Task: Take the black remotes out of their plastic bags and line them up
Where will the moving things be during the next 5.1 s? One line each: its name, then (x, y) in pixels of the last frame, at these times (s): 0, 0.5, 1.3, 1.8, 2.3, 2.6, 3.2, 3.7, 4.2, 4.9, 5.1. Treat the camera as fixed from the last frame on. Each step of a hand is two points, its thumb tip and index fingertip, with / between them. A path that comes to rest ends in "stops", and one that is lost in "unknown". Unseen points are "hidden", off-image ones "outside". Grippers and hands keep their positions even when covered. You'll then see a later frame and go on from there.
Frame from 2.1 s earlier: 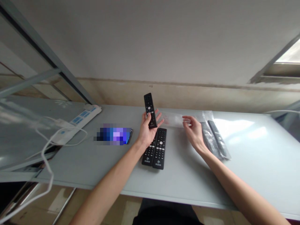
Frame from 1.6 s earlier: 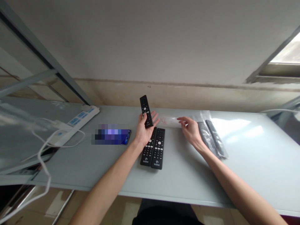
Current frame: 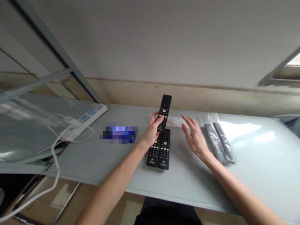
black remote control: (164, 112) (183, 144) (174, 149) (172, 147) stops
left hand: (166, 116)/(163, 115) (170, 129)/(167, 134) (173, 140)/(169, 142) (170, 139)/(167, 142) (172, 135)/(168, 139) (162, 124)/(162, 119) (164, 126)/(164, 122) (163, 125)/(164, 122) (161, 124)/(162, 123) (167, 127)/(170, 125) (169, 129)/(174, 127)
right hand: (182, 124)/(180, 116) (180, 133)/(187, 139) (176, 139)/(184, 151) (174, 139)/(180, 150) (206, 131)/(205, 133) (202, 134)/(197, 126) (189, 131)/(183, 127) (194, 128)/(190, 126) (190, 132)/(186, 128) (221, 137)/(224, 131) (223, 137)/(227, 129)

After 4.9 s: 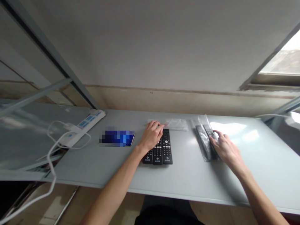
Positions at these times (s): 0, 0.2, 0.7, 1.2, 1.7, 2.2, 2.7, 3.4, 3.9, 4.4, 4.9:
black remote control: (212, 139) (216, 140) (177, 135) (176, 126) (179, 118) (173, 122) (162, 130) (144, 116) (149, 119) (153, 120) (178, 141)
clear plastic bag: (211, 136) (215, 137) (173, 131) (172, 126) (177, 120) (181, 116) (192, 114) (172, 124) (168, 124) stops
left hand: (161, 129)/(165, 127) (163, 131)/(168, 129) (170, 128)/(171, 130) (167, 127)/(167, 127) (163, 127)/(162, 124) (164, 130)/(167, 131) (163, 132)/(161, 135) (145, 115)/(147, 117) (150, 118)/(153, 118) (158, 120)/(156, 120) (170, 134)/(163, 142)
right hand: (210, 137)/(213, 131) (212, 137)/(216, 129) (176, 139)/(175, 129) (188, 126)/(187, 131) (194, 108)/(192, 108) (198, 94)/(195, 99) (215, 97)/(211, 101) (185, 118)/(188, 114) (177, 126)/(175, 118) (172, 131)/(170, 123) (177, 132)/(179, 140)

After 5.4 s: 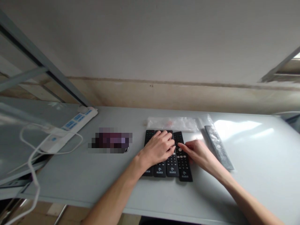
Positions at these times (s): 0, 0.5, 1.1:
left hand: (174, 147)/(170, 148) (174, 148)/(170, 150) (161, 140)/(162, 149)
right hand: (178, 143)/(189, 157) (179, 144)/(188, 159) (192, 146)/(194, 157)

